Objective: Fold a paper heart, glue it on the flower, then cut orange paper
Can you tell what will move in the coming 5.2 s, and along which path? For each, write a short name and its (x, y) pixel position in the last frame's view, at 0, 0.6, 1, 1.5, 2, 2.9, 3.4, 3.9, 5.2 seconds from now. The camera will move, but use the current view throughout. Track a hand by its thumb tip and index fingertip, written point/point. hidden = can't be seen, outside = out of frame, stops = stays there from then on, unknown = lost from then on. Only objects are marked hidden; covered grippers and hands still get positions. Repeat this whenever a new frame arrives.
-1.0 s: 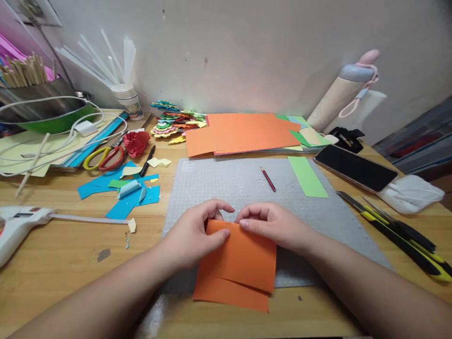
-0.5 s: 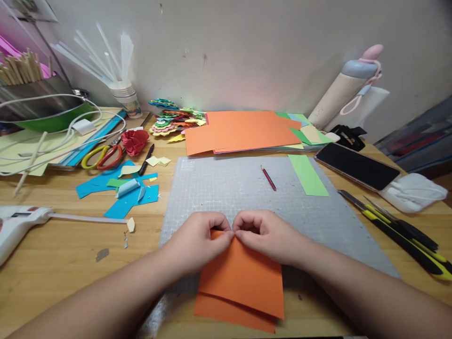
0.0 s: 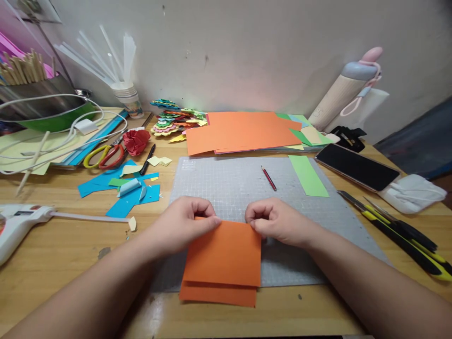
folded orange paper sheet: (222, 261) (229, 269) (227, 282) (242, 264) (251, 256) (240, 201) (229, 233) (230, 221) (223, 224)
left hand: (224, 221)/(211, 231) (222, 224)/(216, 232) (222, 237)/(224, 244) (210, 232)/(208, 235) (208, 232)/(207, 233) (218, 206)/(212, 176) (223, 209)/(218, 182) (201, 196)/(199, 178) (220, 212)/(221, 198)
right hand: (257, 229)/(255, 230) (237, 221)/(245, 226) (230, 239)/(235, 243) (244, 217)/(251, 222) (255, 212)/(262, 216) (261, 183)/(266, 186) (239, 252)/(242, 184) (263, 200)/(245, 189) (256, 189)/(262, 185)

